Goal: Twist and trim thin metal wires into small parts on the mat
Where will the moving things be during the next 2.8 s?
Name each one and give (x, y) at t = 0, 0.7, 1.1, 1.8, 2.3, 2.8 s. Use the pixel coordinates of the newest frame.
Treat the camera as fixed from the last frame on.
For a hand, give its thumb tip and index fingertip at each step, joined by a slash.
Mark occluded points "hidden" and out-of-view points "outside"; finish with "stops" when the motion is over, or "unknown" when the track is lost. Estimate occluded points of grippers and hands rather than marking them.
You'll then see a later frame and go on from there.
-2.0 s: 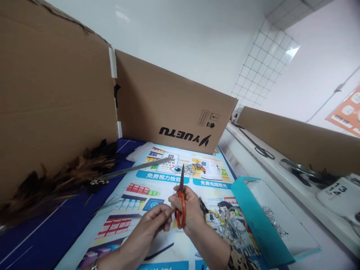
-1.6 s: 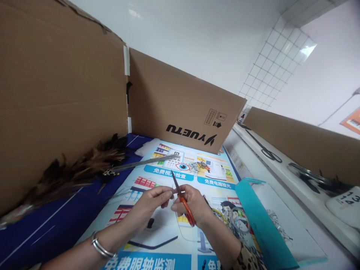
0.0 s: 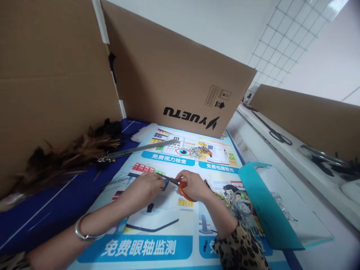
red-handled scissors: (180, 184) (178, 184) (187, 179) (176, 188) stops
left hand: (162, 188)/(163, 194) (160, 193)/(166, 197) (162, 177)/(163, 182) (161, 170)/(160, 177) (164, 175)/(161, 183) (164, 177)/(161, 184)
right hand: (180, 193)/(176, 182) (181, 190)/(175, 181) (176, 181)/(179, 173) (166, 185)/(170, 188) stops

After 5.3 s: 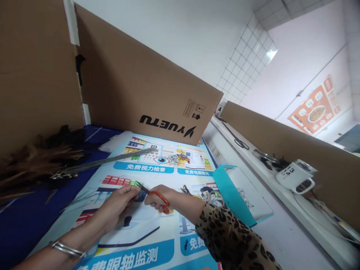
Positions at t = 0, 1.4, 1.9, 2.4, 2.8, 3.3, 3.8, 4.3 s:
red-handled scissors: (153, 195) (170, 202) stops
thin metal wire: hidden (142, 181) (141, 182) (142, 182) (143, 181) (149, 190) hidden hidden
right hand: (145, 205)/(152, 202) (184, 172)/(184, 169) unknown

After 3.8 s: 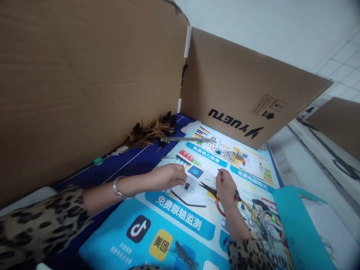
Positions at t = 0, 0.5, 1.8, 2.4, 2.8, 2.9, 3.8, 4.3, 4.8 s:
thin metal wire: hidden hidden (206, 165) (200, 160) (199, 160) (199, 161) (198, 159) stops
left hand: (188, 185)/(186, 190) (174, 201)/(173, 203) (205, 158)/(208, 154) (198, 148)/(196, 150) (197, 146)/(194, 150) (197, 146)/(193, 150) (191, 144)/(188, 147) stops
right hand: (221, 174)/(219, 170) (219, 175)/(215, 171) (211, 175)/(210, 175) (208, 176)/(205, 179) (209, 177)/(205, 179) (209, 177)/(205, 179) (213, 176)/(208, 174) (210, 176)/(206, 172) (209, 176)/(209, 173)

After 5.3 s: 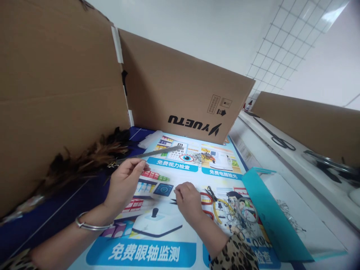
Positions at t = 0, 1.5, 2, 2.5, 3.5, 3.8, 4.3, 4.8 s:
thin metal wire: (159, 175) (157, 177) (159, 176) (155, 172) (156, 174) (150, 175) (173, 186) (172, 188)
left hand: (145, 162)/(146, 164) (145, 162)/(144, 163) (144, 162)/(141, 165) (139, 157)/(138, 159) (139, 160)/(137, 162) (129, 154)/(126, 155) (160, 185)/(170, 183) (161, 189)/(168, 193)
right hand: (178, 189)/(176, 192) (178, 196)/(173, 198) (186, 185)/(183, 191) (180, 188)/(178, 192) (184, 189)/(182, 197) (181, 193)/(178, 201) (178, 191)/(176, 197) (176, 190)/(175, 196)

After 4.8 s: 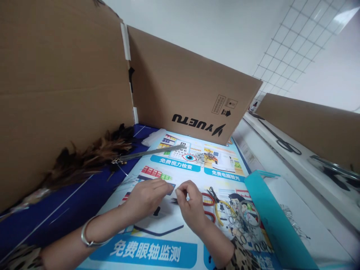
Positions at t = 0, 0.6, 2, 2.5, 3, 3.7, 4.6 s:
red-handled scissors: (204, 205) (195, 207) (199, 200) stops
yellow-handled pliers: (217, 202) hidden (218, 202) (227, 189) (220, 180) (189, 199) (187, 202)
thin metal wire: (175, 187) (175, 185) (170, 182) (170, 183) (173, 185) (176, 190) (178, 198)
left hand: (164, 188)/(171, 192) (167, 186)/(172, 185) (163, 189)/(168, 184) (162, 189)/(168, 184) (170, 186)/(173, 187) (171, 190)/(175, 191) (173, 200)/(180, 203)
right hand: (180, 190)/(179, 196) (196, 203)/(196, 197) (222, 201)/(219, 198) (228, 189)/(228, 187) (214, 172)/(209, 179) (177, 196)/(181, 200) (182, 200)/(182, 203)

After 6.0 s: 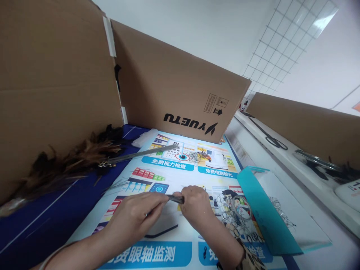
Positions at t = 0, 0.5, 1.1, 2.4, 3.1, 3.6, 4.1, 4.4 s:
yellow-handled pliers: (181, 200) (184, 195) (182, 199) (181, 199) (192, 188) (193, 187) (177, 221) (175, 221)
thin metal wire: (168, 197) (170, 196) (171, 197) (166, 197) (160, 186) (154, 179) (137, 158) hidden
left hand: (161, 201)/(168, 203) (166, 197)/(169, 203) (164, 201)/(172, 202) (159, 200)/(165, 204) (152, 186)/(156, 191) (147, 178)/(150, 179) (129, 160)/(135, 161) (152, 180)/(156, 186)
right hand: (175, 193)/(181, 197) (180, 190)/(183, 195) (175, 192)/(180, 198) (178, 189)/(187, 195) (190, 182)/(196, 187) (195, 185)/(197, 188) (171, 231)/(178, 212) (176, 193)/(171, 187)

